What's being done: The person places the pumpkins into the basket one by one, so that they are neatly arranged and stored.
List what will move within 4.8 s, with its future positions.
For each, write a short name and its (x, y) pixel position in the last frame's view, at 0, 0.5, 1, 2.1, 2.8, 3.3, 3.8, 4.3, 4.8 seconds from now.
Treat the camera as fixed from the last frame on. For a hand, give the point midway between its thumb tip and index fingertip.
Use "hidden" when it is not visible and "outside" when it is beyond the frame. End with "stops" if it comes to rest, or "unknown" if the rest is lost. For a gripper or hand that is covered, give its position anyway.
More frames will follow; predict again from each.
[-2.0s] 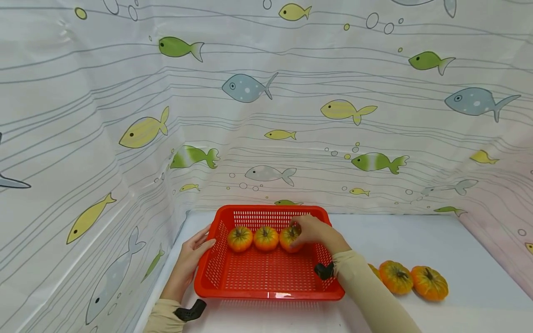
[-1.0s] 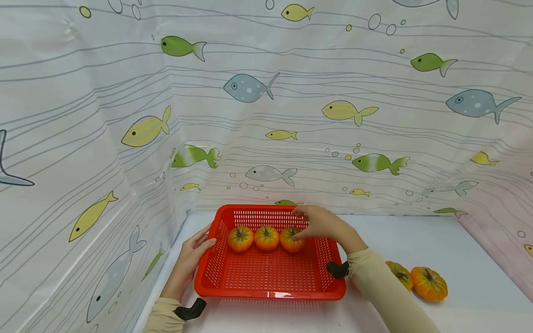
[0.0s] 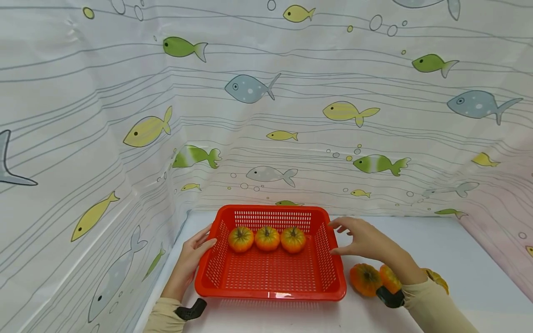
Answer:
small orange pumpkin: (365, 279) (365, 279) (366, 278) (364, 275) (362, 256) (351, 240) (327, 236) (303, 242) (280, 246)
right hand: (326, 241) (347, 263) (357, 281) (354, 278) (355, 257) (345, 242) (322, 240) (297, 245) (272, 249)

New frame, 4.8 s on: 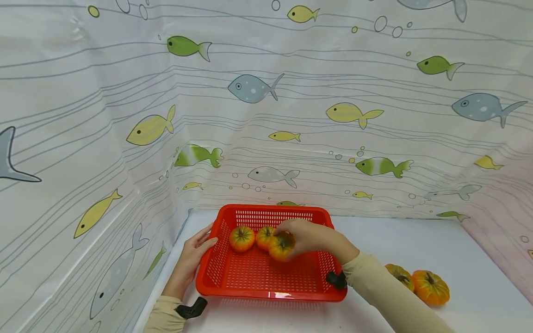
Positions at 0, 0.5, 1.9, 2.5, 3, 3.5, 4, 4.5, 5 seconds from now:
small orange pumpkin: (282, 246) (263, 255) (240, 268) stops
right hand: (273, 249) (255, 257) (232, 269) (232, 269) (232, 268) (232, 266) (245, 246) (273, 237) (311, 233)

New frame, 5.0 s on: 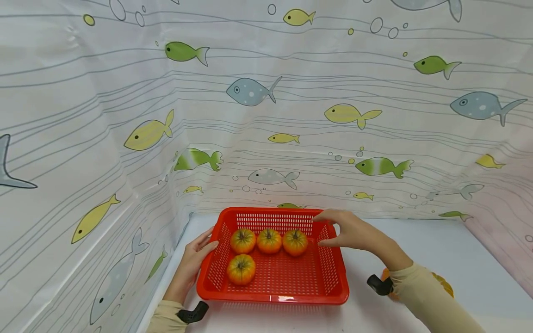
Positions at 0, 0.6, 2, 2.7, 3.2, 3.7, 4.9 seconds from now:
small orange pumpkin: (391, 282) (391, 282) (396, 282) (392, 280) (388, 268) (374, 248) (308, 246)
right hand: (311, 235) (352, 247) (385, 284) (381, 281) (374, 269) (361, 249) (297, 251)

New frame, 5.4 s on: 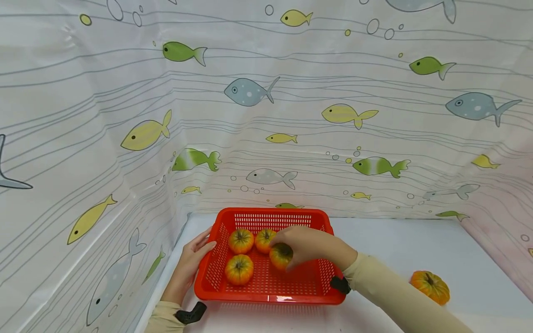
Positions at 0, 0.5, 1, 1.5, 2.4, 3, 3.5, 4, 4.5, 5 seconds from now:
small orange pumpkin: (282, 256) (270, 264) (266, 269) stops
right hand: (272, 261) (260, 268) (256, 275) (256, 275) (255, 276) (255, 271) (275, 249) (317, 247) (363, 255) (403, 271)

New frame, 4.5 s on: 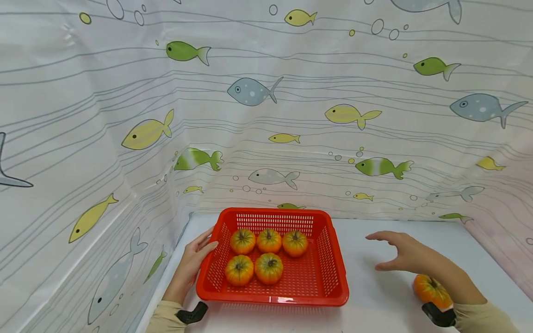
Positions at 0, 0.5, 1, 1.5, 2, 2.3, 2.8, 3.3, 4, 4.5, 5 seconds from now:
small orange pumpkin: (433, 290) (433, 290) (432, 288) (432, 288) (423, 283) (414, 276) (394, 262) (370, 251) (341, 243) (324, 245) (310, 250)
right hand: (366, 256) (406, 272) (421, 284) (421, 284) (412, 279) (404, 274) (382, 262) (358, 252) (329, 245) (312, 249) (299, 254)

